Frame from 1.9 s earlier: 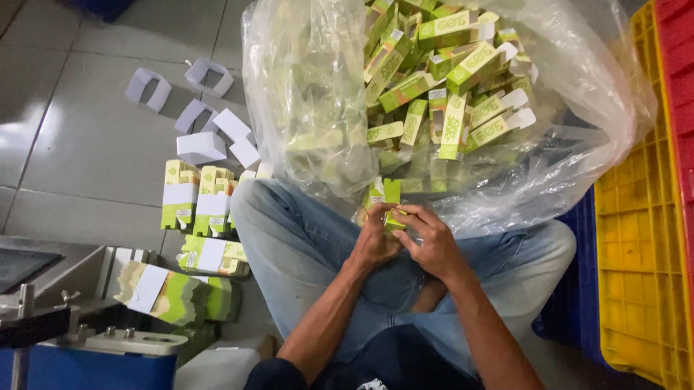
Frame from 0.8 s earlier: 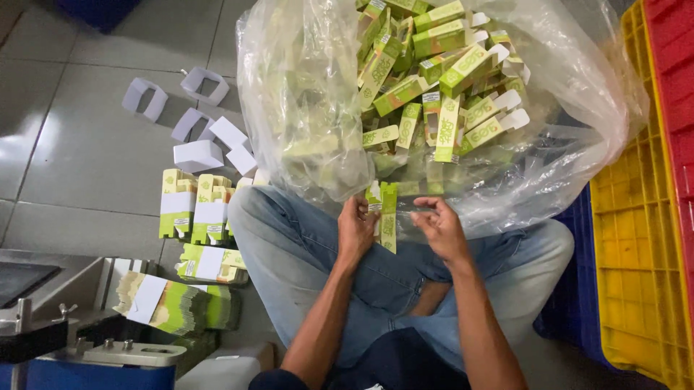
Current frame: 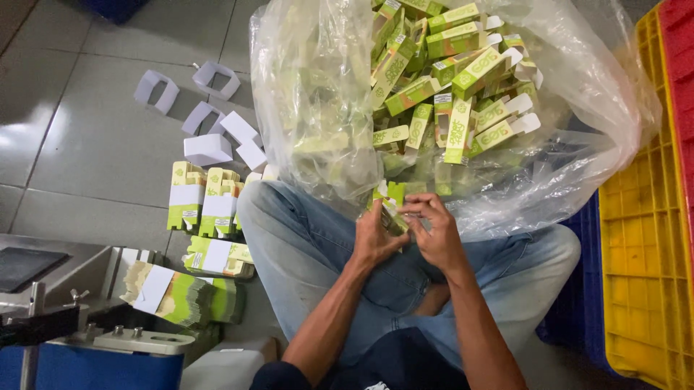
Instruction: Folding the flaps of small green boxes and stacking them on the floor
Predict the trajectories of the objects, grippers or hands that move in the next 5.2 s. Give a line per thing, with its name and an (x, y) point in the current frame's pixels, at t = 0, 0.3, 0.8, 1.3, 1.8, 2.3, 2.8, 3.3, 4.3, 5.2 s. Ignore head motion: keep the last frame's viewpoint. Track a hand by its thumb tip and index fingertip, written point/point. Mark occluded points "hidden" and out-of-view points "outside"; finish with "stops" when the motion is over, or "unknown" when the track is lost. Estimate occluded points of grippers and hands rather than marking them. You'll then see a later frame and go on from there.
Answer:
small green carton: (393, 212) (397, 217) (395, 219) (403, 224) (404, 223) (398, 222) (403, 221) (400, 224) (448, 49) (429, 59)
left hand: (411, 234)/(389, 201) (407, 231)/(402, 203) (409, 222)/(391, 205) (409, 237)/(400, 218) (407, 241)/(401, 206) (406, 238)/(398, 201) (408, 240)/(405, 203) (412, 235)/(406, 208) (389, 214)/(362, 195) (415, 229)/(388, 197)
right hand: (403, 214)/(396, 208) (399, 218)/(405, 200) (402, 214)/(400, 212) (408, 219)/(410, 208) (407, 223)/(409, 216) (407, 224)/(402, 222) (411, 216)/(410, 210) (407, 217)/(409, 216) (455, 159)/(472, 138) (406, 213)/(402, 200)

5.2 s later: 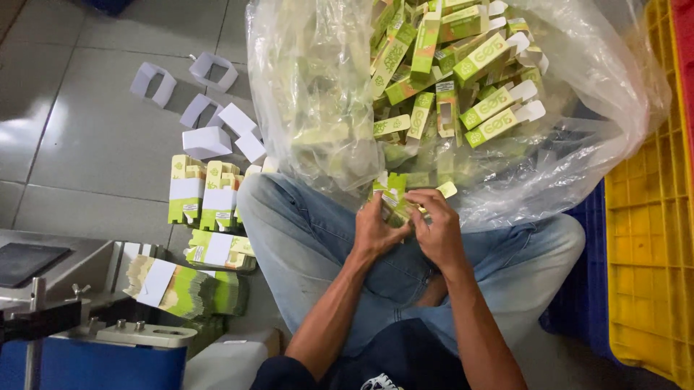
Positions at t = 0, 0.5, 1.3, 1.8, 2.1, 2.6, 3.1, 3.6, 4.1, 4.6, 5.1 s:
small green carton: (440, 194) (440, 194) (440, 194) (440, 194) (440, 194) (440, 194) (426, 207) (460, 8) hidden hidden hidden
small green carton: (395, 203) (394, 211) (406, 217) (404, 220) (403, 217) (444, 158) (497, 23) stops
left hand: (416, 223)/(389, 191) (403, 223)/(398, 201) (409, 235)/(399, 205) (408, 236)/(399, 201) (405, 234)/(397, 200) (382, 197)/(364, 186) (388, 208)/(372, 192) (391, 196)/(384, 193) (409, 222)/(385, 190) (407, 225)/(395, 198) (407, 220)/(394, 209)
right hand: (407, 207)/(403, 194) (395, 209)/(408, 196) (409, 216)/(416, 203) (411, 213)/(410, 211) (416, 219)/(405, 207) (478, 160)/(484, 172) (443, 205)/(438, 195) (443, 141)/(467, 108) (401, 206)/(399, 194) (396, 211)/(405, 194) (403, 215)/(405, 214)

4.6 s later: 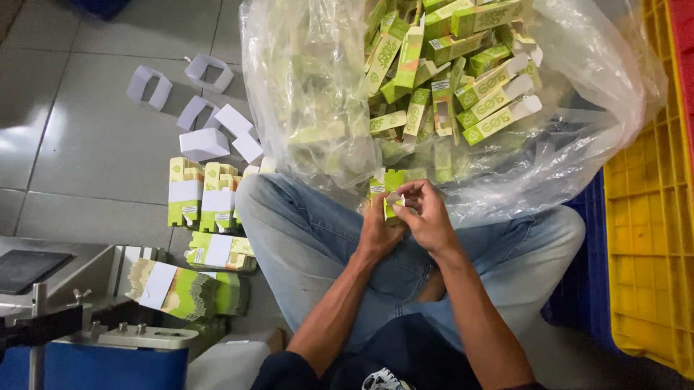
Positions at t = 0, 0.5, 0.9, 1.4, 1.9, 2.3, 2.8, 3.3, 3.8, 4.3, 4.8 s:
small green carton: (394, 207) (395, 210) (401, 215) (403, 216) (399, 211) (466, 44) outside stops
left hand: (404, 221)/(391, 195) (403, 217)/(391, 206) (411, 224)/(395, 203) (411, 228)/(395, 200) (410, 225)/(392, 197) (389, 210)/(367, 200) (396, 211)/(387, 206) (407, 223)/(386, 191) (401, 223)/(391, 202) (407, 223)/(392, 206) (410, 228)/(396, 208)
right hand: (392, 209)/(401, 191) (399, 212)/(401, 211) (409, 213)/(412, 202) (407, 208)/(406, 208) (404, 226)/(405, 197) (486, 118)/(513, 106) (407, 204)/(418, 185) (400, 209)/(391, 201) (393, 215)/(395, 201) (396, 211)/(400, 214) (406, 212)/(409, 209)

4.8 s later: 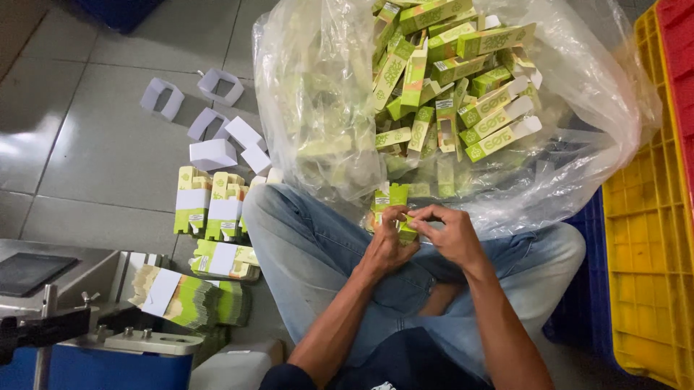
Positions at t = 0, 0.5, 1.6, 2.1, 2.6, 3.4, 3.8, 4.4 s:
small green carton: (406, 226) (407, 227) (435, 3) (415, 25) stops
small green carton: hidden hidden (392, 210) (400, 208) (400, 217) (404, 226) stops
left hand: (415, 240)/(402, 220) (414, 238)/(398, 216) (395, 215)/(375, 202) (414, 235)/(393, 201) (413, 232)/(403, 208) (417, 237)/(400, 216) (421, 237)/(401, 213) (417, 240)/(401, 209)
right hand: (412, 224)/(414, 222) (412, 222)/(409, 221) (443, 193)/(453, 178) (405, 211)/(414, 203) (403, 216)/(415, 200) (412, 219)/(408, 219) (410, 218)/(413, 216) (411, 223)/(409, 223)

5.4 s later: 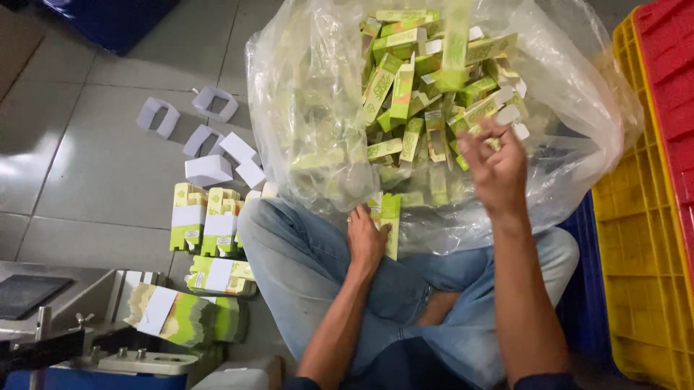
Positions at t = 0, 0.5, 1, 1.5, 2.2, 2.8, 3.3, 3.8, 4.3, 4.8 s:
small green carton: (386, 222) (385, 220) (398, 220) (394, 223) (398, 231) (403, 233) (399, 234) (427, 214) (481, 31) (481, 31)
left hand: (390, 229)/(370, 213) (386, 225)/(365, 209) (401, 230)/(394, 213) (405, 236)/(394, 210) (410, 241)/(397, 225) (411, 245)/(395, 221) (405, 245)/(391, 216) (384, 216)/(369, 206) (385, 221)/(369, 216) (402, 234)/(384, 203)
right hand: (461, 141)/(480, 140) (412, 220)/(420, 216) (414, 216)/(417, 209) (395, 224)/(403, 208) (402, 229)/(403, 229) (404, 227)/(407, 222) (407, 233)/(405, 234) (436, 219)/(443, 195) (426, 214)/(434, 193) (405, 212)/(406, 200)

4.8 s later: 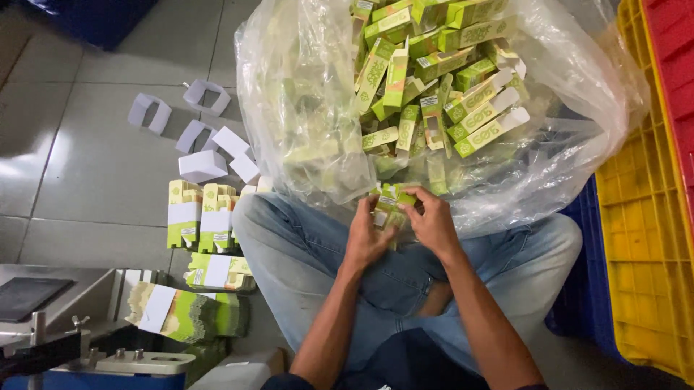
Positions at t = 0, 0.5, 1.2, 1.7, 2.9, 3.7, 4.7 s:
small green carton: (391, 206) (388, 212) (395, 224) (396, 226) (441, 29) (417, 25) (417, 25)
small green carton: hidden hidden hidden hidden (382, 215) (388, 213) (395, 228)
left hand: (398, 228)/(380, 196) (403, 226)/(388, 202) (407, 238)/(390, 219) (402, 239)/(385, 215) (382, 219)/(364, 207) (408, 233)/(386, 200) (406, 240)/(395, 223)
right hand: (401, 205)/(401, 192) (388, 217)/(395, 195) (395, 225)/(397, 226) (396, 223)/(399, 216) (454, 142)/(475, 120) (397, 215)/(395, 211) (401, 225)/(397, 223)

